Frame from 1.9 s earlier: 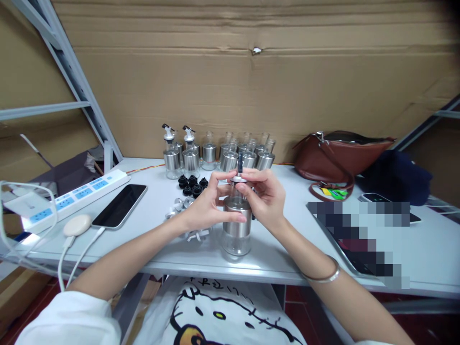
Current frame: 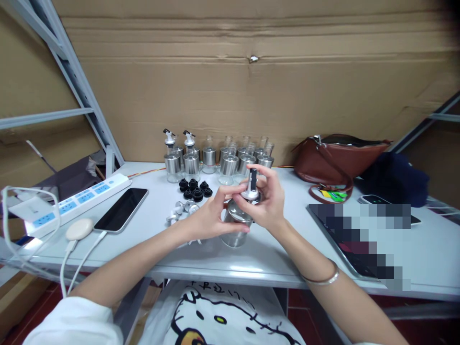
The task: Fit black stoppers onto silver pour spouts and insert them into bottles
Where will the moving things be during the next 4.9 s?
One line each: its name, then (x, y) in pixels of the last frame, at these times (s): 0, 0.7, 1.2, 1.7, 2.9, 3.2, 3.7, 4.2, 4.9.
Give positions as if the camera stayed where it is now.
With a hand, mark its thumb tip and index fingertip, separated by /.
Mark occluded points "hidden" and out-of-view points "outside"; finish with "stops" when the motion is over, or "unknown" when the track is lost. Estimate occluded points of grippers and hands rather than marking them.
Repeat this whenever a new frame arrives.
glass bottle with steel sleeve and pour spout: (236, 218) (215, 156) (213, 163) stops
silver pour spout: hidden hidden hidden hidden (209, 219) (210, 217) (226, 198) (229, 202) (223, 199)
left hand: (246, 233)/(246, 191) (224, 154)/(215, 130) (220, 162)/(214, 143) (215, 166)/(212, 141) (206, 216)/(211, 219) (208, 215)/(213, 217) (221, 198)/(225, 201) (222, 205)/(235, 206) (219, 207)/(231, 208)
right hand: (233, 194)/(245, 170) (267, 178)/(262, 173) (262, 178)/(256, 175) (258, 177)/(253, 175) (232, 192)/(226, 193) (232, 191)/(226, 193) (228, 192)/(227, 200) (230, 192)/(233, 203) (255, 211)/(252, 214)

